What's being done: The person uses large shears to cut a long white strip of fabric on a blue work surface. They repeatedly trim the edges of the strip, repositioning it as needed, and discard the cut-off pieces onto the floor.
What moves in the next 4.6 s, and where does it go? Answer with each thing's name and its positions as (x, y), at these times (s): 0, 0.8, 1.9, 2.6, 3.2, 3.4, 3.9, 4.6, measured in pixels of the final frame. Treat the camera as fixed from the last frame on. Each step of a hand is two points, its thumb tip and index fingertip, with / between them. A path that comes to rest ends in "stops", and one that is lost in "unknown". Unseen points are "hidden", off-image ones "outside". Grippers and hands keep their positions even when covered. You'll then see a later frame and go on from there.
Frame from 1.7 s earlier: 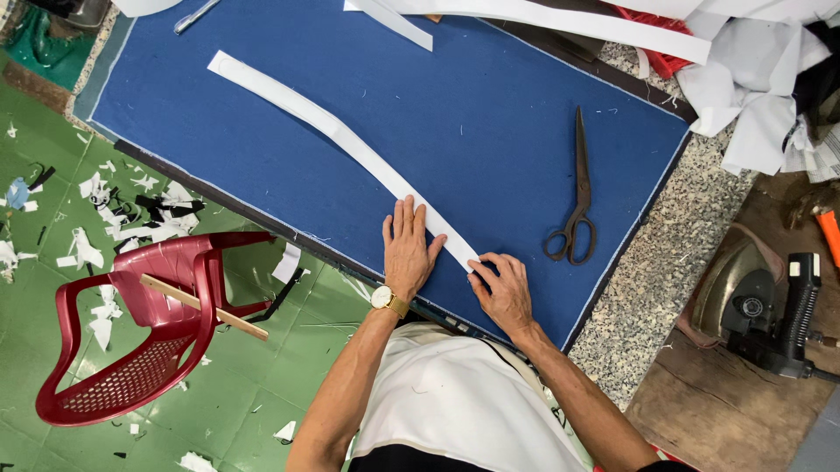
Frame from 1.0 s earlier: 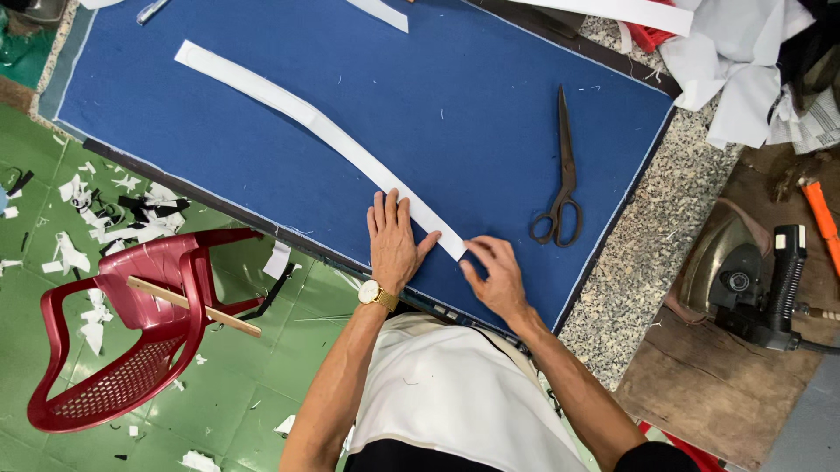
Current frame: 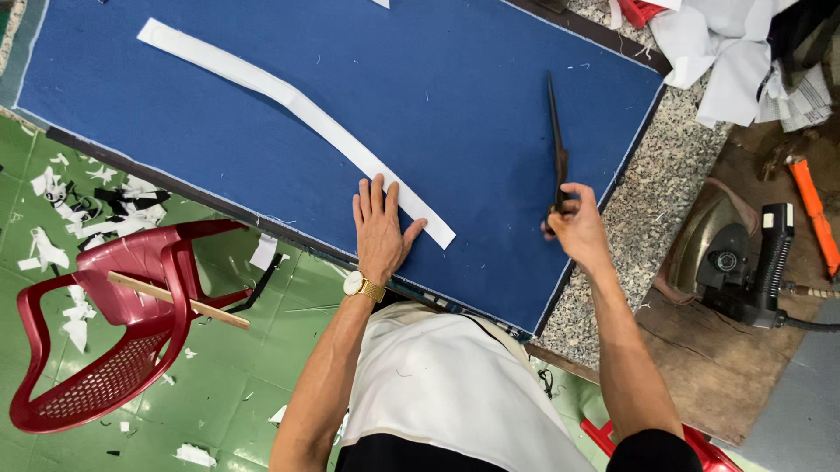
large dark metal shears: (559, 157) (495, 272) (473, 253) (468, 249) (464, 242) stops
left hand: (428, 219)/(396, 185) (425, 219)/(394, 186) (408, 203)/(394, 184) (409, 203)/(395, 184) (410, 203)/(390, 194) (410, 204)/(390, 195) (408, 202)/(391, 194) (400, 194)/(379, 176)
right hand: (550, 218)/(560, 189) (519, 310)/(513, 296) (489, 294)/(491, 273) (480, 289)/(485, 271) (480, 282)/(483, 265) stops

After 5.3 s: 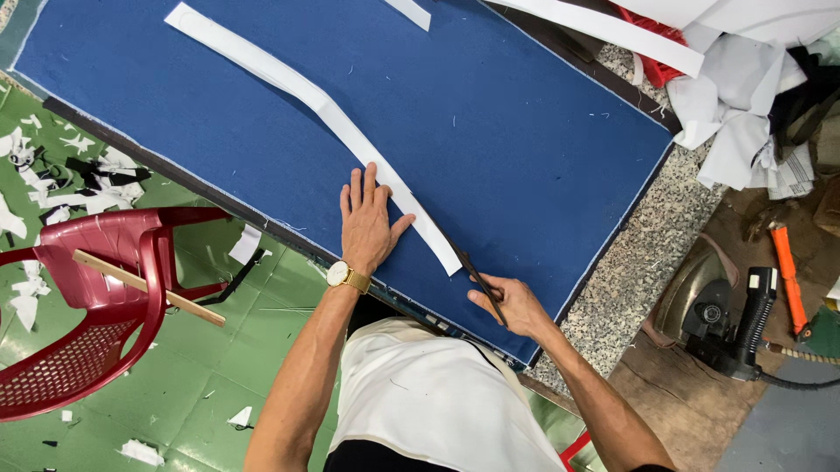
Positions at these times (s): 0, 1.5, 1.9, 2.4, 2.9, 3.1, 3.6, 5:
large dark metal shears: (466, 262) (455, 253) (455, 249) (452, 244) (445, 236) (445, 236) (445, 230) (440, 227)
left hand: (416, 216)/(389, 197) (401, 202)/(389, 197) (397, 200)/(388, 196) (395, 201)/(389, 197) (396, 200)/(388, 197) (397, 201)/(388, 197) (398, 201)/(389, 197) (385, 185)/(361, 155)
right hand: (472, 296)/(476, 282) (455, 287)/(461, 276) (454, 280)/(462, 271) (455, 278)/(463, 268) (445, 269)/(457, 259) (446, 270)/(454, 258) (446, 262)/(455, 254) (447, 260)/(455, 250)

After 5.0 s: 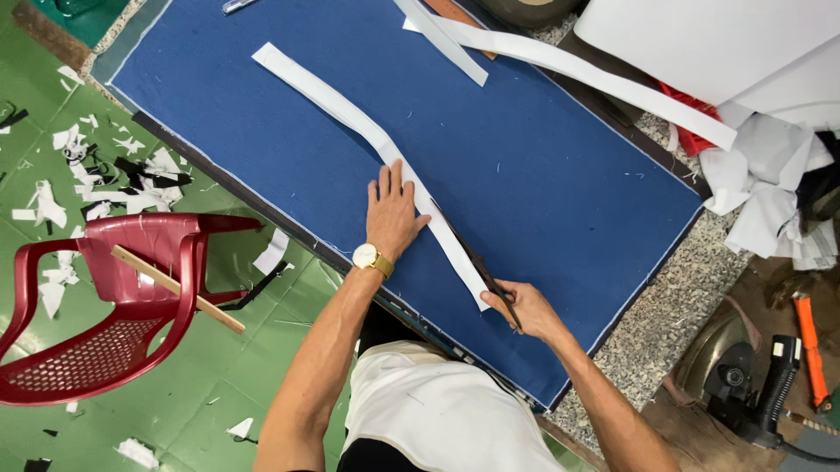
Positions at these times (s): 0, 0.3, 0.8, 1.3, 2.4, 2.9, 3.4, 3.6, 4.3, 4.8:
large dark metal shears: (478, 265) (479, 263) (472, 256) (467, 252) (460, 237) (459, 236) (453, 225) (452, 225) (444, 216) (445, 216)
left hand: (429, 220)/(410, 190) (429, 219)/(405, 187) (430, 220)/(404, 186) (430, 219)/(404, 186) (430, 219)/(403, 186) (430, 219)/(403, 186) (427, 208)/(403, 186) (424, 207)/(403, 186) (419, 207)/(401, 186) (396, 175)/(393, 171)
right hand: (483, 297)/(489, 287) (481, 295)/(489, 287) (473, 286)/(482, 280) (465, 280)/(473, 275) (459, 267)/(468, 262) (459, 266)/(468, 263) (453, 256)/(462, 251) (453, 257)/(463, 250) (443, 245)/(453, 242) (447, 248)/(454, 243)

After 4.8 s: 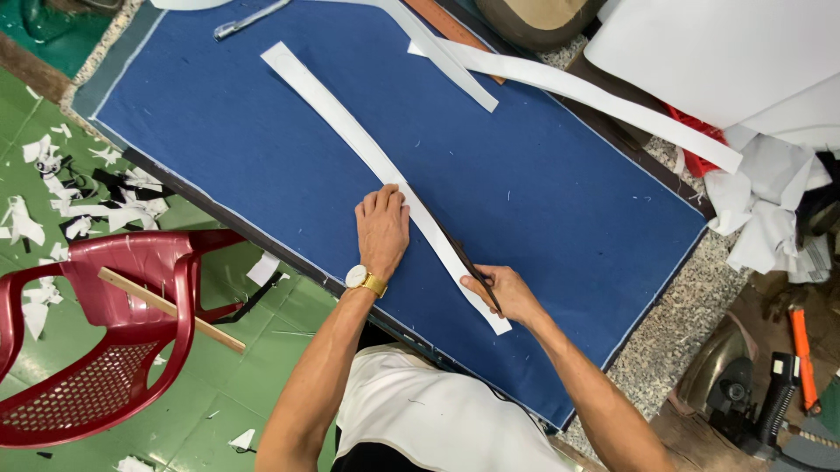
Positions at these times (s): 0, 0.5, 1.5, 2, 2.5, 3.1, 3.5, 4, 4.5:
large dark metal shears: (458, 249) (458, 249) (455, 242) (448, 234) (446, 232) (441, 224) (432, 212) stops
left hand: (407, 207)/(403, 203) (406, 204)/(395, 188) (408, 204)/(389, 187) (407, 204)/(390, 187) (407, 204)/(388, 188) (407, 204)/(387, 189) (407, 202)/(387, 188) (408, 201)/(386, 184) (387, 178)/(376, 157)
right hand: (462, 283)/(467, 274) (462, 283)/(468, 274) (457, 274)/(465, 268) (450, 266)/(460, 259) (449, 260)/(456, 256) (441, 252)/(448, 244) (433, 242)/(442, 236) stops

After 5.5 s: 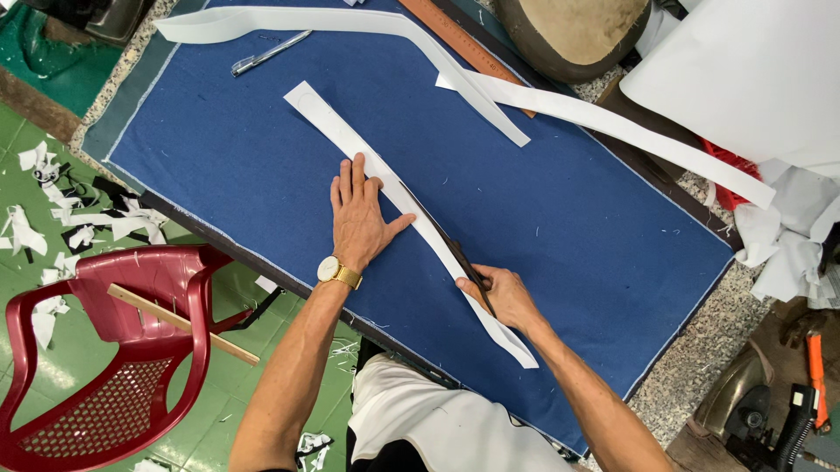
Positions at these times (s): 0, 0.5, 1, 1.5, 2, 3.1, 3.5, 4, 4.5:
large dark metal shears: (454, 246) (448, 241) (447, 236) (438, 228) (436, 223) (431, 215) (431, 214) (421, 202) (420, 202)
left hand: (417, 218)/(381, 189) (418, 218)/(381, 189) (417, 218)/(381, 188) (417, 217)/(381, 189) (418, 217)/(381, 189) (387, 183)/(360, 150) (388, 183)/(347, 151) stops
right hand: (454, 281)/(464, 273) (448, 280)/(456, 268) (449, 269)/(456, 260) (439, 265)/(449, 256) (437, 253)/(446, 246) (435, 249)/(446, 241) (434, 248)/(447, 239) (421, 236)/(437, 227) (425, 237)/(435, 230)

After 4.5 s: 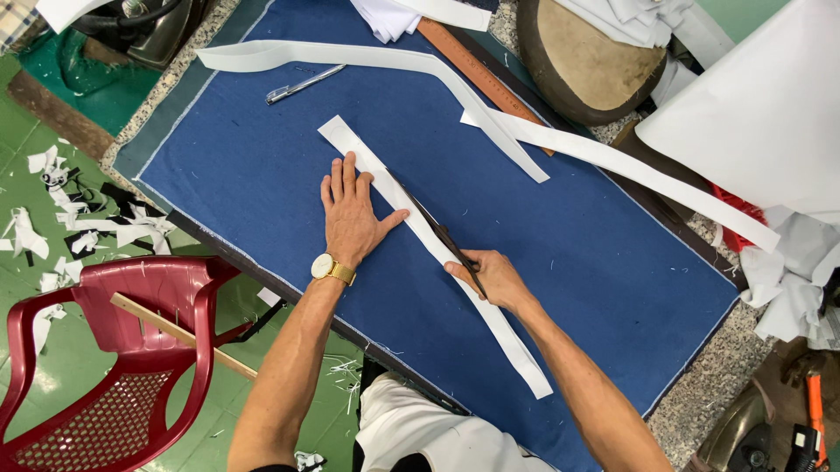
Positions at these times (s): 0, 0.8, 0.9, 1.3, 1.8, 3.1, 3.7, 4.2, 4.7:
large dark metal shears: (441, 232) (429, 223) (429, 223) (431, 219) (423, 210) (417, 202) (409, 196) (405, 194) (402, 178)
left hand: (412, 213)/(372, 181) (411, 213)/(371, 181) (411, 213)/(371, 181) (410, 212)/(372, 181) (410, 212)/(372, 181) (374, 179)/(353, 163) stops
right hand: (446, 268)/(454, 259) (429, 256)/(438, 249) (431, 256)/(438, 247) (433, 250)/(441, 246) (423, 242)/(435, 236) (421, 234)/(433, 229) (407, 226)/(420, 222) (407, 224)/(415, 227) (399, 212)/(412, 223)

